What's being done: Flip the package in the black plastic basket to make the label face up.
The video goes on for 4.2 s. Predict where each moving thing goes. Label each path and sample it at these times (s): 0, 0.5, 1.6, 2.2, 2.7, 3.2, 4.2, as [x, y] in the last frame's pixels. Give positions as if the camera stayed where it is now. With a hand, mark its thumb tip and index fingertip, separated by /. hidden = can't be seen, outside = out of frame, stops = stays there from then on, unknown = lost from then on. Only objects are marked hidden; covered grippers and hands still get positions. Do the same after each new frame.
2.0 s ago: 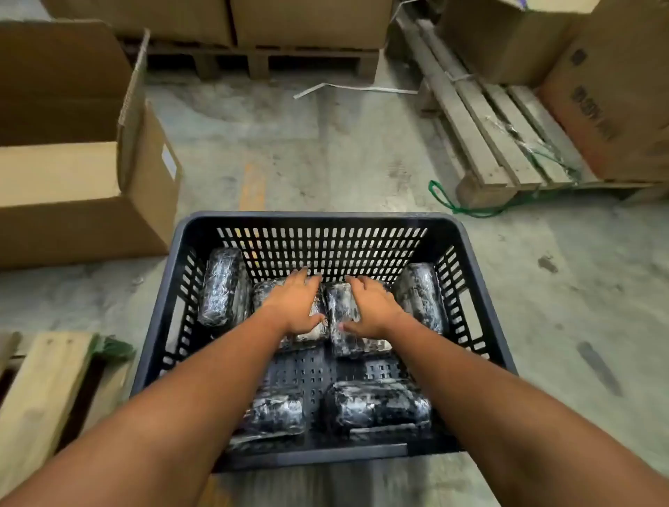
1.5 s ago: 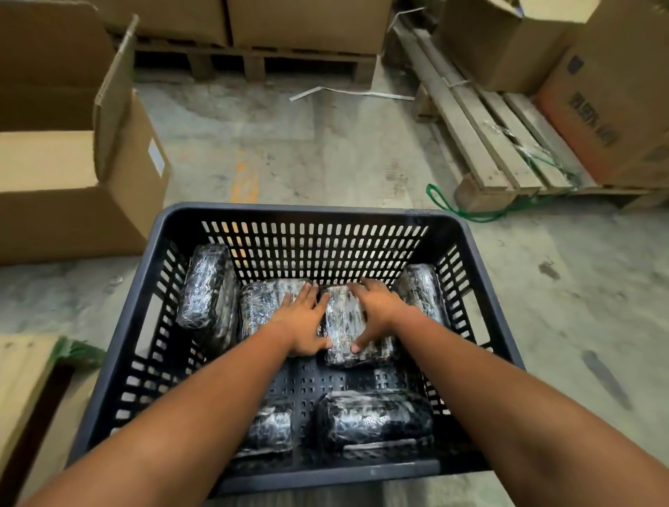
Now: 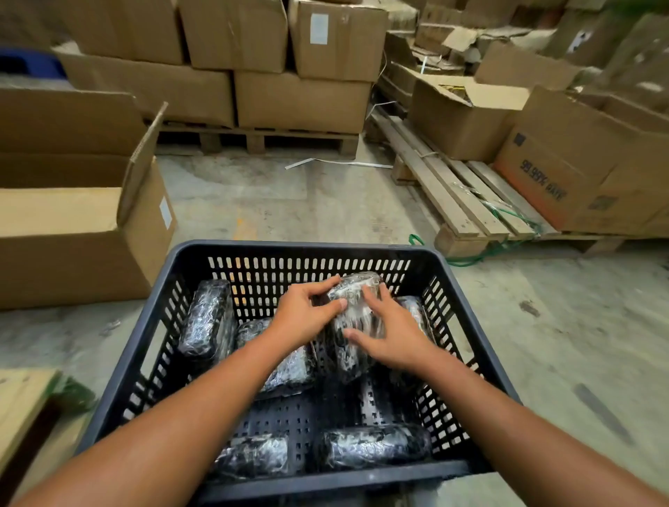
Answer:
black plastic-wrapped package with white label: [355, 322] [354, 322] [348, 311] [351, 341] [351, 338] [349, 341] [370, 356]
black plastic-wrapped package with white label: [414, 317] [414, 317] [414, 317] [414, 317] [414, 317] [414, 317] [402, 346]
left hand: [347, 304]/[343, 276] [349, 288]/[340, 269] [338, 321]/[316, 270] [345, 395]/[327, 311] [351, 392]/[332, 322] [349, 398]/[330, 326] [364, 358]/[354, 302]
right hand: [341, 333]/[360, 282] [338, 354]/[352, 294] [365, 318]/[370, 251] [352, 396]/[371, 303] [353, 401]/[374, 313] [356, 401]/[368, 343] [391, 334]/[390, 308]

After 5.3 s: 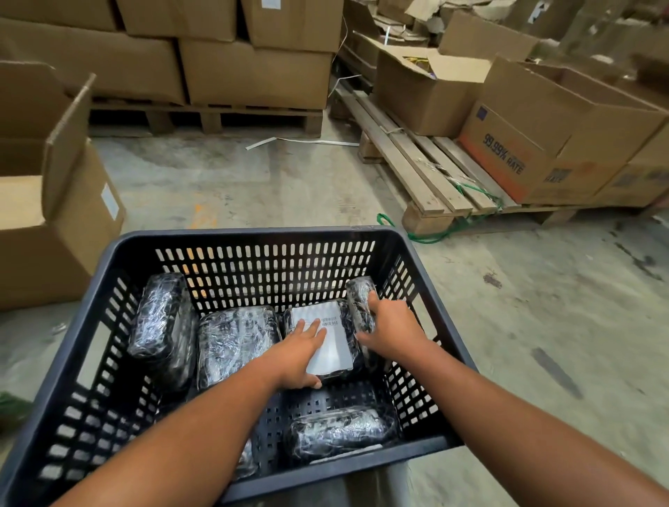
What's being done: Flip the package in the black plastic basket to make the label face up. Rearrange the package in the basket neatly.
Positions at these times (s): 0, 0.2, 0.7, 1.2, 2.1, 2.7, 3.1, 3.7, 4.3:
black plastic-wrapped package with white label: [363, 316] [368, 309] [364, 288] [315, 267] [321, 319] [317, 324] [318, 325] [322, 359] [322, 359]
black plastic-wrapped package with white label: [341, 434] [341, 434] [341, 434] [341, 434] [341, 434] [341, 434] [341, 434] [344, 431] [326, 372]
left hand: [321, 382]/[326, 320] [358, 371]/[342, 294] [367, 331]/[356, 269] [298, 274]/[276, 225] [322, 373]/[297, 290] [316, 377]/[296, 299] [318, 371]/[300, 302] [318, 445]/[344, 400] [297, 366]/[319, 328]
right hand: [361, 330]/[371, 293] [366, 315]/[372, 293] [368, 257]/[376, 256] [326, 303]/[348, 229] [335, 363]/[344, 284] [336, 364]/[340, 294] [336, 365]/[338, 297] [379, 440]/[344, 410] [363, 335]/[345, 315]

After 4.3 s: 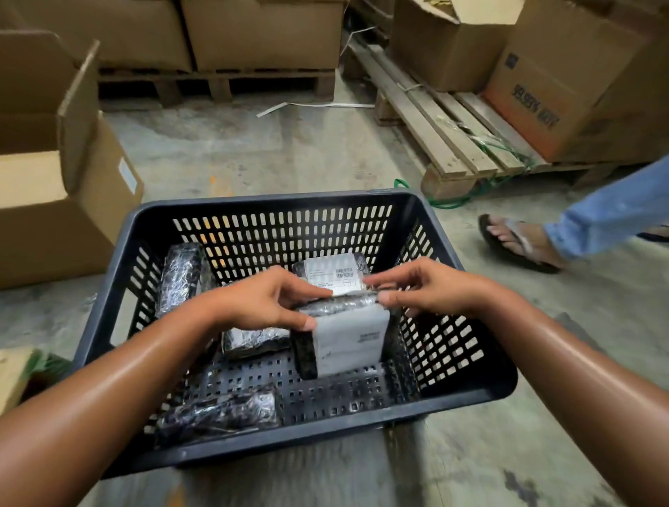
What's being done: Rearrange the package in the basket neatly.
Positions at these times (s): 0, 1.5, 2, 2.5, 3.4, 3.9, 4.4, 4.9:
black plastic-wrapped package with white label: [344, 335] [339, 281] [335, 275] [336, 276] [344, 275] stops
black plastic-wrapped package with white label: [256, 335] [256, 335] [256, 335] [256, 335] [256, 335] [249, 313] [249, 305] [252, 306]
black plastic-wrapped package with white label: [185, 281] [185, 281] [185, 281] [185, 281] [176, 302] [170, 297] [168, 291] [166, 292]
left hand: [315, 329]/[335, 293] [313, 332]/[305, 238] [321, 322]/[304, 245] [327, 325]/[306, 246] [222, 300]/[212, 245] [209, 300]/[194, 247] [206, 299]/[196, 249] [189, 298]/[191, 248]
right hand: [380, 299]/[362, 280] [356, 326]/[371, 228] [349, 312]/[360, 236] [351, 311]/[362, 242] [236, 327]/[241, 266] [258, 354]/[231, 298] [267, 328]/[209, 324] [250, 335]/[202, 334]

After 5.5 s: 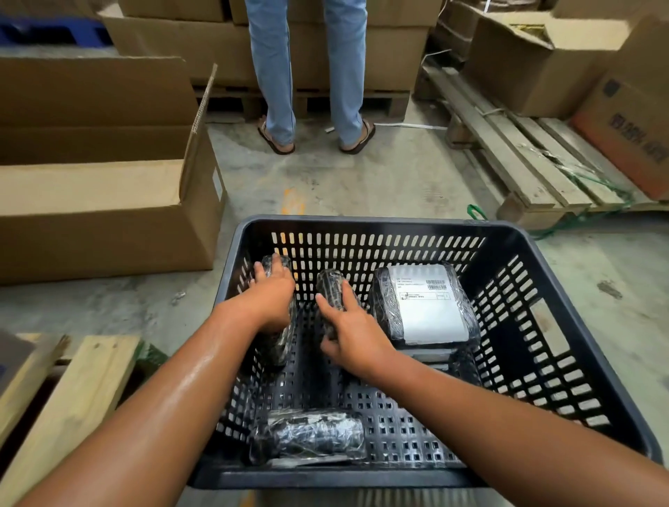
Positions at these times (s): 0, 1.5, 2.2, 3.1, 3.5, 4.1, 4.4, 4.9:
black plastic-wrapped package with white label: [333, 308] [357, 303] [343, 309] [335, 332] [339, 331] [335, 358] stops
black plastic-wrapped package with white label: [275, 308] [283, 300] [283, 300] [283, 300] [283, 300] [283, 300] [255, 305] [282, 315]
left hand: [277, 310]/[285, 266] [322, 351]/[326, 246] [307, 355]/[320, 266] [290, 355]/[308, 310] [298, 358]/[313, 305] [279, 263]/[270, 213] [271, 276]/[248, 223] [270, 279]/[243, 223]
right hand: [327, 341]/[316, 288] [354, 361]/[387, 257] [341, 348]/[360, 272] [349, 362]/[349, 322] [357, 362]/[351, 318] [299, 323]/[300, 278] [277, 324]/[262, 286] [282, 327]/[299, 271]

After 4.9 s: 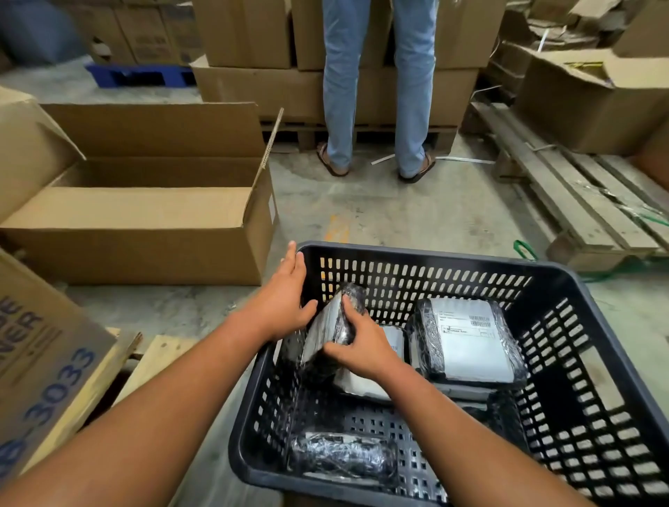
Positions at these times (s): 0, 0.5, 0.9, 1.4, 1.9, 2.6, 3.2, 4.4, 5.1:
black plastic-wrapped package with white label: [331, 335] [335, 344] [387, 335] [417, 317] [387, 314] [377, 340] [376, 345] [383, 391] [383, 391]
black plastic-wrapped package with white label: [343, 459] [343, 459] [343, 459] [343, 459] [343, 459] [343, 459] [343, 459] [337, 441] [374, 378]
left hand: [317, 300]/[298, 248] [319, 301]/[302, 250] [358, 303]/[368, 252] [378, 317]/[381, 253] [369, 329]/[359, 261] [362, 360]/[353, 302] [355, 389]/[348, 309] [315, 319]/[302, 275] [320, 320]/[312, 277]
right hand: [325, 346]/[343, 294] [344, 327]/[353, 287] [411, 311]/[409, 276] [436, 276]/[432, 253] [380, 348]/[417, 261] [379, 388]/[388, 301] [382, 395]/[392, 316] [365, 453]/[325, 417] [392, 340]/[383, 306]

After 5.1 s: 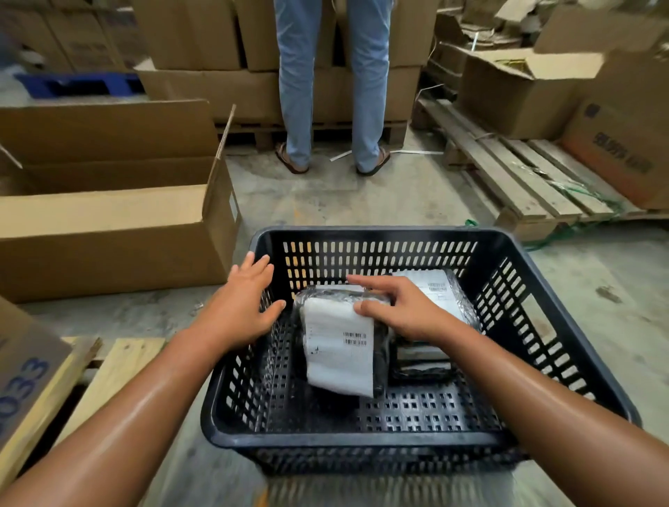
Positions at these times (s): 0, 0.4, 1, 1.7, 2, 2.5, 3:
black plastic-wrapped package with white label: [341, 344] [358, 292] [336, 274] [341, 305] [340, 308] [342, 306] [346, 303]
left hand: [286, 298]/[274, 258] [334, 280]/[319, 229] [313, 269]/[295, 230] [335, 358]/[310, 268] [335, 361]/[310, 273] [336, 356]/[312, 274] [346, 345]/[314, 273]
right hand: [354, 305]/[344, 276] [390, 250]/[381, 239] [346, 334]/[375, 230] [350, 348]/[366, 265] [347, 351]/[366, 272] [348, 347]/[366, 269] [351, 345]/[375, 271]

